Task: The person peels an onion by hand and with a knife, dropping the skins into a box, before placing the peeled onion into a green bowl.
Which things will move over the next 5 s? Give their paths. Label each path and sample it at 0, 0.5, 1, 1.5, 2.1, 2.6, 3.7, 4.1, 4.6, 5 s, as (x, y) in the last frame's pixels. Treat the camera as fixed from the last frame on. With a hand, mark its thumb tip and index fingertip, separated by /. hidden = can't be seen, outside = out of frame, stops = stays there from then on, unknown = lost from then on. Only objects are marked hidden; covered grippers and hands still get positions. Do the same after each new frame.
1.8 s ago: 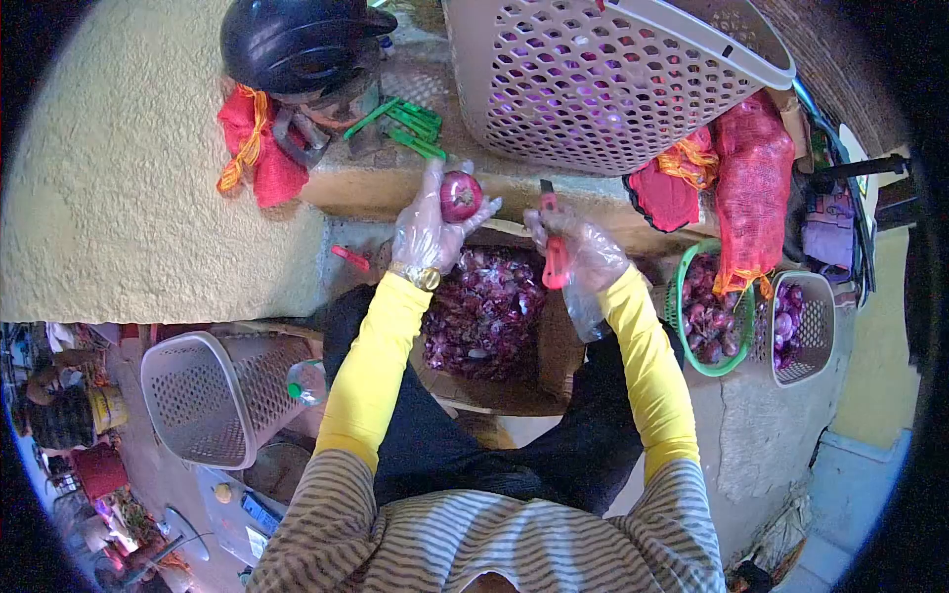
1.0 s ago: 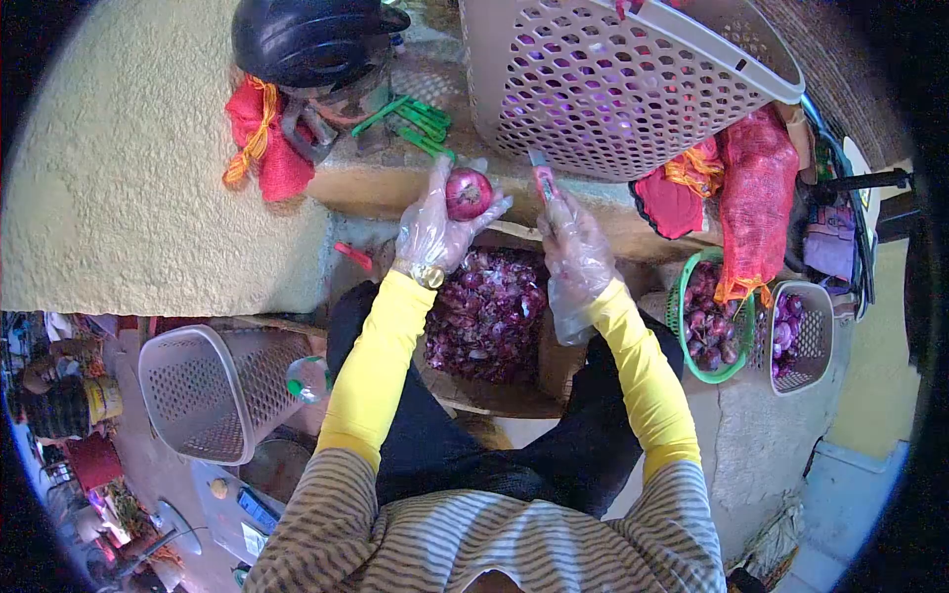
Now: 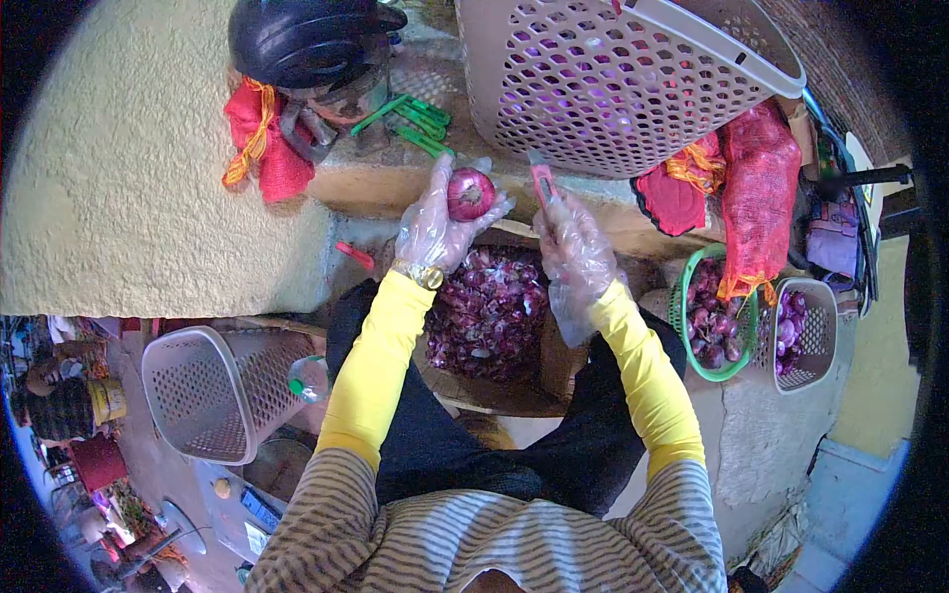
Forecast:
red onion: (470, 194) (485, 208) (507, 227) (508, 235) (507, 231) (500, 216) (488, 212) (505, 215) (498, 217) (487, 210)
pink utility knife: (550, 199) (562, 212) (562, 231) (560, 233) (558, 231) (552, 227) (547, 224) (569, 222) (556, 221) (543, 225)
left hand: (437, 164)/(459, 159) (470, 187)/(480, 179) (515, 229)/(514, 192) (507, 202)/(518, 204) (499, 196)/(513, 204) (475, 180)/(502, 189) (470, 178)/(492, 174) (523, 231)/(508, 184) (500, 201)/(496, 179) (472, 184)/(483, 173)
right hand: (554, 204)/(542, 192) (537, 212)/(542, 205) (513, 262)/(542, 228) (513, 268)/(533, 219) (508, 262)/(537, 228) (500, 250)/(535, 228) (494, 239)/(527, 224) (519, 236)/(551, 222) (501, 240)/(526, 214) (491, 232)/(525, 229)

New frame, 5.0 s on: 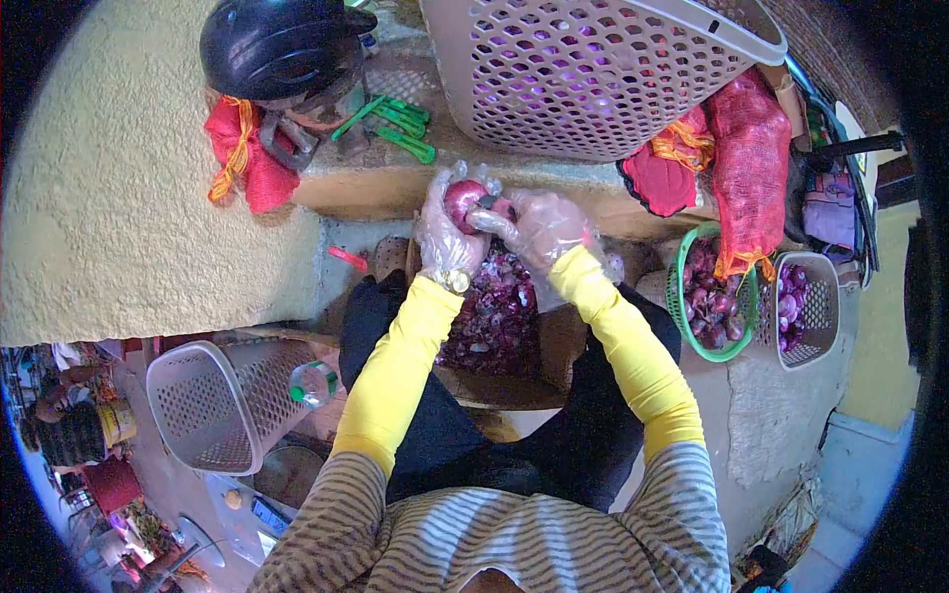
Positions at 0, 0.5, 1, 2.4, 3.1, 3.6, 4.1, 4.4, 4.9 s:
red onion: (467, 205) (485, 205) (470, 200) (460, 203) (472, 213) (458, 204) (465, 211) (448, 208) (463, 209)
pink utility knife: (525, 215) (544, 208) (528, 210) (519, 214) (527, 209) (515, 215) (522, 211) (505, 217) (523, 209)
left hand: (450, 180)/(461, 168) (492, 201)/(486, 166) (458, 189)/(463, 160) (435, 171)/(458, 163) (463, 185)/(471, 171) (413, 177)/(446, 165) (425, 174)/(460, 172) (401, 183)/(440, 176) (432, 167)/(475, 166)
right hand: (471, 226)/(508, 220) (493, 241)/(512, 190) (474, 232)/(510, 207) (466, 229)/(501, 220) (476, 242)/(513, 213) (467, 222)/(502, 221) (469, 231)/(505, 216) (461, 222)/(492, 224) (472, 225)/(507, 213)

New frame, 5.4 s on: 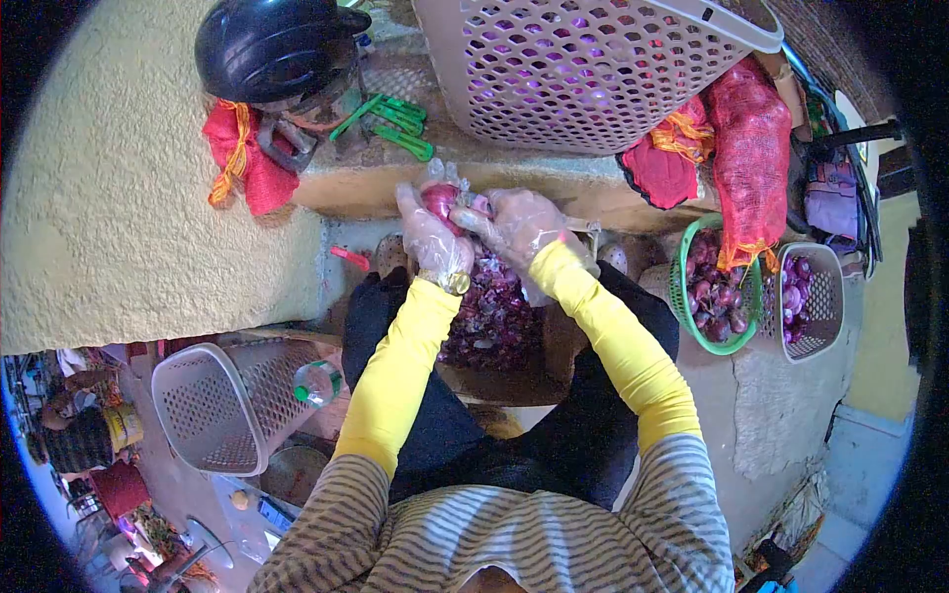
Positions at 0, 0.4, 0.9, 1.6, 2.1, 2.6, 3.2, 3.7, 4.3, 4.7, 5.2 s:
red onion: (442, 205) (455, 197) (447, 209) (438, 194) (436, 198) (440, 199) (445, 200) (448, 200) (460, 209) (453, 210) (462, 203)
pink utility knife: (503, 212) (507, 205) (506, 208) hidden hidden (505, 198) (506, 195) (507, 193) (510, 200) (507, 211) (520, 198)
left hand: (397, 185)/(435, 171) (424, 165)/(453, 150) (424, 182)/(448, 165) (394, 166)/(423, 164) (393, 170)/(422, 156) (405, 172)/(437, 154) (407, 173)/(437, 155) (408, 172)/(448, 159) (430, 178)/(460, 174) (424, 186)/(451, 169) (435, 176)/(472, 166)
right hand: (454, 216)/(492, 219) (465, 198)/(485, 218) (455, 222)/(498, 212) (455, 183)/(430, 219) (444, 204)/(465, 226) (446, 215)/(498, 204) (449, 221)/(490, 197) (455, 218)/(495, 188) (457, 223)/(494, 201) (459, 223)/(504, 218) (466, 231)/(502, 197)

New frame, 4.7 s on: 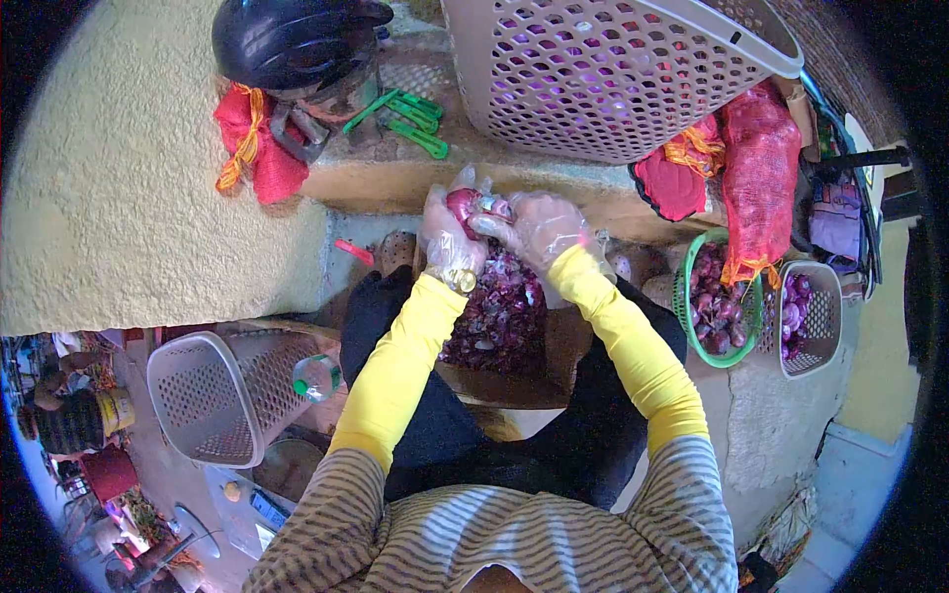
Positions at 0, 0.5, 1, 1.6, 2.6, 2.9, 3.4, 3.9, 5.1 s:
red onion: (467, 211) (478, 204) (462, 209) (472, 206) (464, 210) (449, 208) (447, 191) (424, 195) (464, 168)
pink utility knife: (523, 215) (538, 203) (518, 214) (532, 205) (522, 210) (503, 221) hidden hidden (559, 178)
left hand: (440, 184)/(468, 169) (453, 176)/(491, 168) (430, 184)/(455, 164) (448, 171)/(480, 162) (439, 173)/(469, 165) (413, 180)/(448, 176) (411, 162)/(433, 171) (382, 160)/(422, 153) (429, 133)/(467, 141)
right hand: (475, 225)/(519, 222) (483, 232)/(519, 200) (465, 233)/(504, 213) (479, 224)/(516, 207) (474, 224)/(512, 216) (463, 217)/(490, 227) (475, 186)/(440, 248) (505, 213)/(528, 229) (549, 168)/(542, 178)

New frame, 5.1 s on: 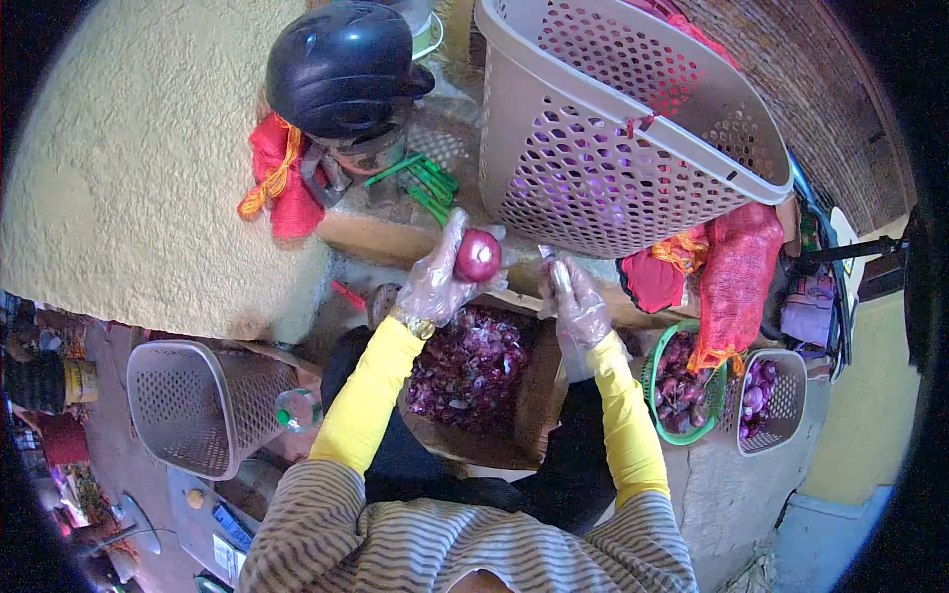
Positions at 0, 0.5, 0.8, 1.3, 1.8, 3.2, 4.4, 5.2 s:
red onion: (476, 255) (503, 292) (510, 298) (514, 302) (506, 301) (496, 288) (474, 269) (463, 272)
pink utility knife: (556, 276) (561, 301) (565, 299) (565, 303) (559, 306) (546, 304) (542, 297) (535, 298)
left hand: (452, 219)/(482, 229) (499, 245)/(519, 258) (507, 255)/(526, 263) (514, 260)/(533, 272) (515, 286)/(515, 271) (476, 254)/(504, 252) (450, 238)/(474, 229) (422, 232)/(465, 233)
right hand: (549, 267)/(541, 273) (514, 329)/(550, 299) (519, 331)/(553, 302) (517, 334)/(552, 306) (514, 327)/(545, 309) (501, 308)/(533, 304) (537, 274)/(524, 303) (523, 292)/(528, 302)

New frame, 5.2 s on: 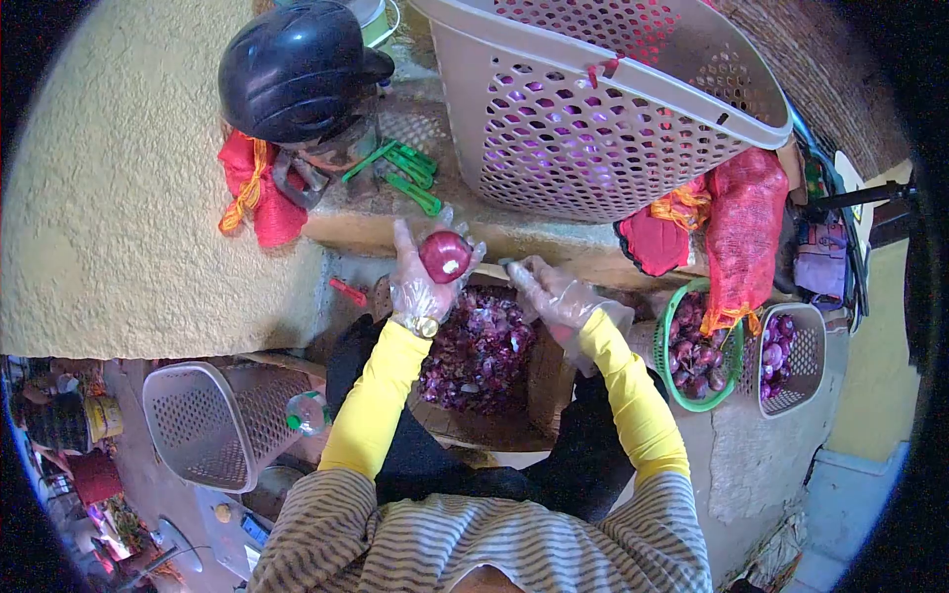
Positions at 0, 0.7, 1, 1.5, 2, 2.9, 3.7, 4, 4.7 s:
red onion: (445, 256) (473, 259) (471, 259) (440, 241) (475, 258) (469, 244) (492, 246) (492, 245) (493, 261)
pink utility knife: (525, 274) (526, 260) (529, 257) (520, 269) (527, 263) hidden (544, 254) (555, 249) (551, 264)
left hand: (396, 221)/(443, 215) (439, 227)/(470, 224) (444, 237)/(456, 230) (410, 214)/(442, 209) (446, 220)/(483, 227) (440, 217)/(463, 215) (488, 261)/(499, 213) (517, 274)/(495, 206) (517, 292)/(504, 224)
right hand: (510, 270)/(519, 279) (485, 258)/(514, 263) (500, 254)/(518, 266) (505, 258)/(502, 268) (488, 274)/(515, 267) (483, 318)/(505, 297) (500, 272)/(534, 263) (515, 268)/(550, 253) (507, 287)/(528, 250)

